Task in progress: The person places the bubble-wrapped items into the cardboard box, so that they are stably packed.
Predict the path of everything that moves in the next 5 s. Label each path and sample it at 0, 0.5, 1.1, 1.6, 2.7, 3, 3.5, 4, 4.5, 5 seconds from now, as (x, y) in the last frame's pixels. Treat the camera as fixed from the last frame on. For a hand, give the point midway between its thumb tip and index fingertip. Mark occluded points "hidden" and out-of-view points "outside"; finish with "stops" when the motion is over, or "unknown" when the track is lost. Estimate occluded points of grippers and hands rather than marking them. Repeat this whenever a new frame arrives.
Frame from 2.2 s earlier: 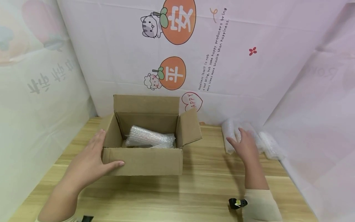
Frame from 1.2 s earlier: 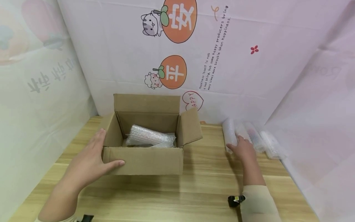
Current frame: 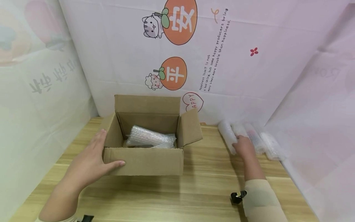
white bubble-wrapped roll: (229, 136) (227, 131) (225, 117) (218, 104) (166, 108) (158, 111) (151, 115) (150, 116) (149, 119) (149, 140)
right hand: (239, 141) (240, 135) (239, 122) (235, 110) (188, 109) (179, 112) (171, 114) (168, 113) (167, 114) (176, 103)

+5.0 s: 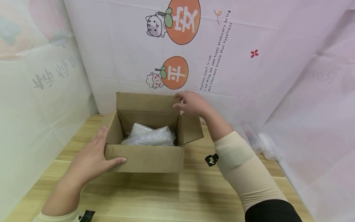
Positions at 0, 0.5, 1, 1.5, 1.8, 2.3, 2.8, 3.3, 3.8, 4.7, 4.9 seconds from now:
bubble-wrapped orange item: (242, 142) (242, 142) (242, 142) (242, 142) (240, 138) (239, 137) (240, 137) (235, 134) (229, 124) (213, 99) (206, 94)
right hand: (177, 102) (222, 93) (237, 123) (239, 136) (242, 140) (242, 140) (243, 141) (238, 138) (235, 130) (225, 107) (219, 102)

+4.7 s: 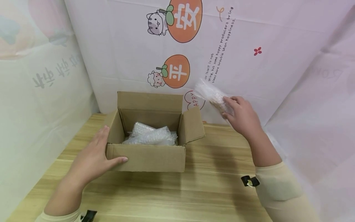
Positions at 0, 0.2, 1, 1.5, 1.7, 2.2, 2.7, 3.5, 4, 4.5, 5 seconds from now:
bubble-wrapped orange item: (214, 97) (206, 92) (172, 87) (153, 100) (149, 106) (149, 123) (148, 125) (154, 125) stops
right hand: (227, 106) (221, 101) (188, 96) (170, 105) (166, 110) (163, 123) (162, 125) (198, 97) (234, 98) (250, 111) (257, 125)

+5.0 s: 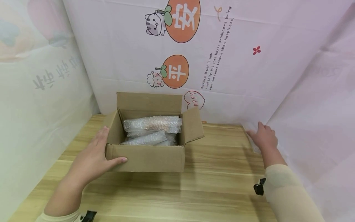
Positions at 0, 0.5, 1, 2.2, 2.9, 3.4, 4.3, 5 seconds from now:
bubble-wrapped pink and blue item: (252, 137) (252, 137) (252, 134) (250, 133) (238, 121) (226, 109) (180, 109) (152, 137)
right hand: (257, 125) (257, 138) (260, 142) (260, 138) (249, 126) (240, 114) (197, 112) (169, 133)

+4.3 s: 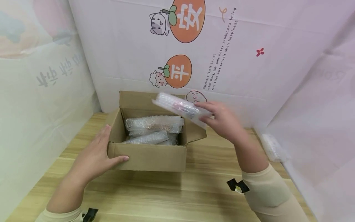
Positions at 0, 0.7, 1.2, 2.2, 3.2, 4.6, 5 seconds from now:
bubble-wrapped pink and blue item: (183, 109) (154, 136) (153, 138) stops
bubble-wrapped white bottle: (272, 147) (272, 147) (272, 147) (272, 147) hidden (270, 144) (266, 141)
right hand: (200, 112) (172, 133) (168, 137) (170, 134) (239, 108) (274, 146) (274, 145)

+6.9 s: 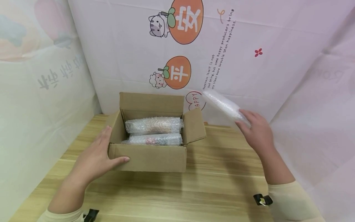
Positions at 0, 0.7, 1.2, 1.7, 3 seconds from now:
bubble-wrapped white bottle: (225, 107) (185, 106) (162, 111) (155, 123) (152, 131)
right hand: (241, 116) (205, 113) (184, 116) (175, 124) (166, 130)

